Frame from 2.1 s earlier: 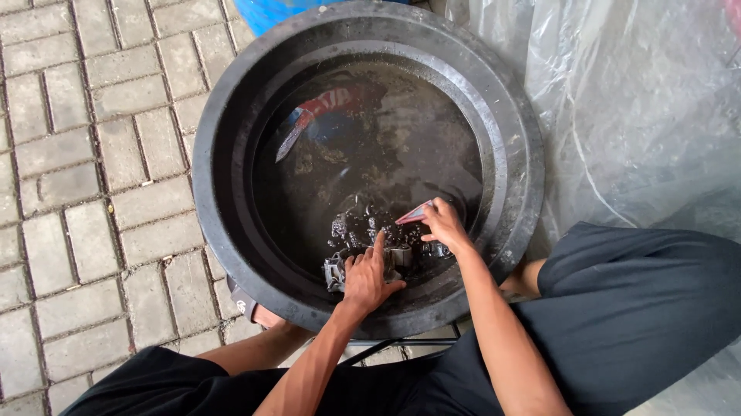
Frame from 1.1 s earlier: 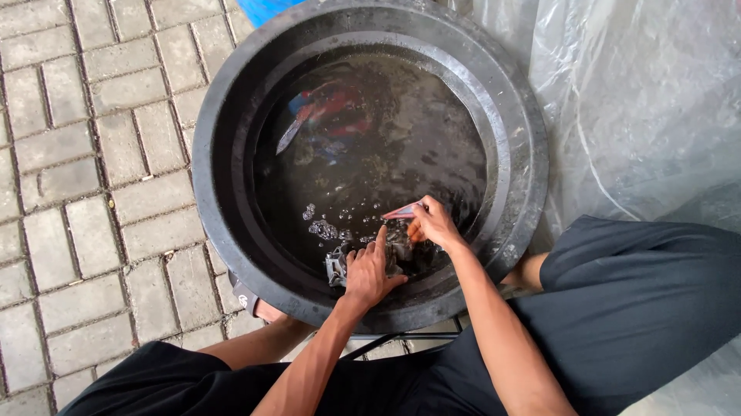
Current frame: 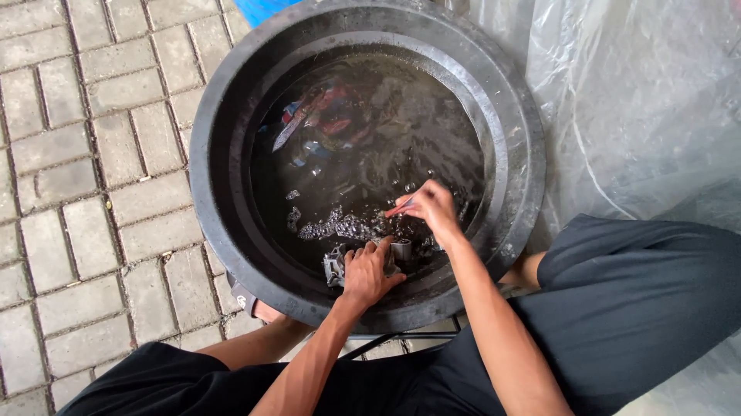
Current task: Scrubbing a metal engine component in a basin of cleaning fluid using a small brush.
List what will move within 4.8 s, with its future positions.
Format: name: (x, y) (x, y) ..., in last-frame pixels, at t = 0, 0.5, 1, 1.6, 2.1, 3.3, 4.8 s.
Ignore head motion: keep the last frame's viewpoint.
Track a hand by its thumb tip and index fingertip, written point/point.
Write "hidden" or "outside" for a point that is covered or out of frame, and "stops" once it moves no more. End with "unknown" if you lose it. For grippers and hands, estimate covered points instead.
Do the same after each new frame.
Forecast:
small red-handled brush: (402, 208) (428, 212) (436, 227) (403, 244) (410, 242) (393, 245) (392, 245)
left hand: (404, 280)/(390, 238) (396, 267)/(391, 258) (391, 254)/(378, 228) (379, 287)/(372, 248) (369, 300)/(371, 257) (371, 295)/(358, 260) (380, 286)/(360, 259)
right hand: (413, 193)/(416, 195) (426, 198)/(416, 188) (436, 214)/(427, 214) (403, 244)/(403, 245) (410, 243)/(413, 246) (395, 250)/(402, 249) (389, 250)/(399, 251)

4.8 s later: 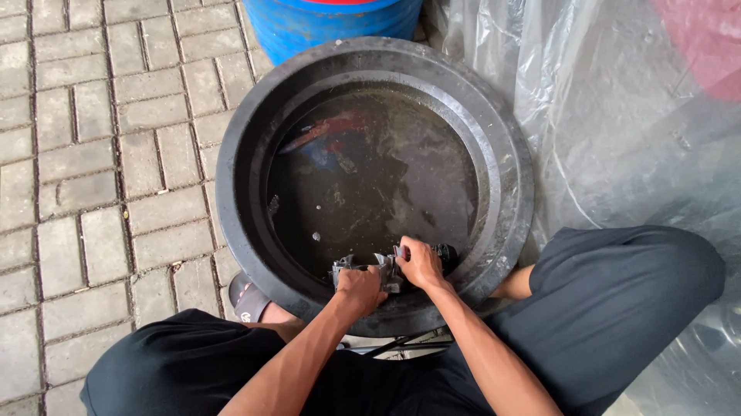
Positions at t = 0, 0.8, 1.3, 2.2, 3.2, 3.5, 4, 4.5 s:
right hand: (396, 260)/(406, 260) (396, 258)/(404, 258) (397, 255)/(405, 257) (395, 261)/(405, 260) (410, 237)/(416, 244) (404, 257)/(410, 259) (399, 262)/(407, 262) (399, 253)/(407, 254)

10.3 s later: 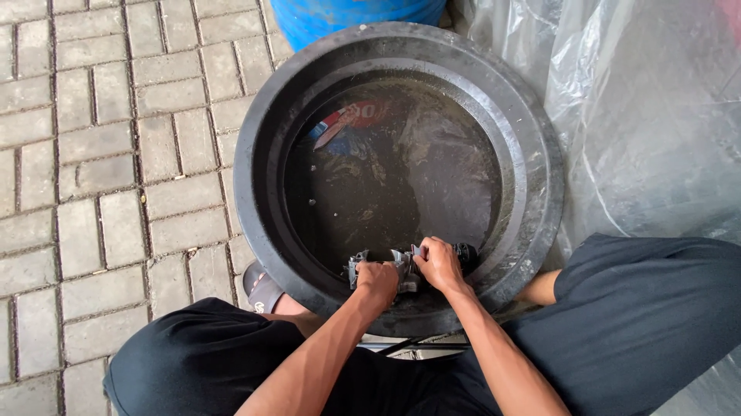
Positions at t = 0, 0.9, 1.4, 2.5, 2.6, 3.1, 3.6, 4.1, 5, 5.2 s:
right hand: (416, 257)/(425, 259) (414, 258)/(425, 259) (413, 257)/(424, 256) (408, 259)/(416, 256) (409, 258)/(417, 255) (420, 235)/(424, 234) (426, 256)/(423, 249) (416, 256)/(424, 256) (415, 253)/(423, 254) (416, 260)/(423, 260)

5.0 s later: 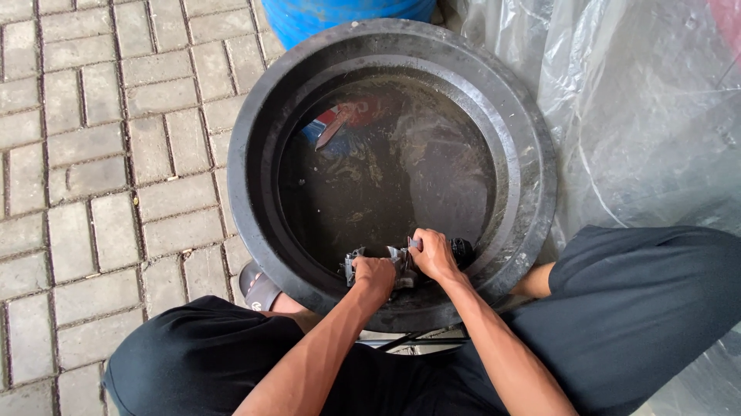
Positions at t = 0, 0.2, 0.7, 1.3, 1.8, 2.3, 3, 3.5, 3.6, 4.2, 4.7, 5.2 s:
right hand: (411, 249)/(419, 250) (412, 256)/(419, 255) (411, 252)/(420, 253) (412, 255)/(420, 252) (411, 254)/(419, 253) (409, 250)/(418, 250) (410, 253)/(409, 249) (411, 253)/(408, 249) (411, 250)/(407, 247) (409, 254)/(416, 253) (417, 224)/(428, 227) (415, 254)/(417, 248)

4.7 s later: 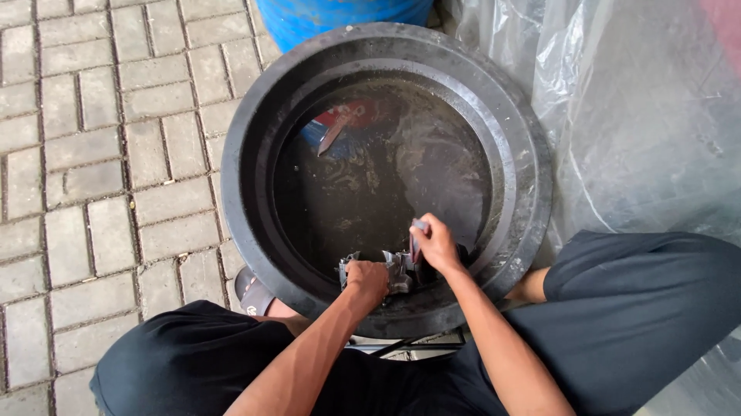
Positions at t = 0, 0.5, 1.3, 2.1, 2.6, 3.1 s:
small red-handled brush: (417, 239) (411, 253) stops
right hand: (412, 227)/(423, 229) (410, 257)/(411, 251) stops

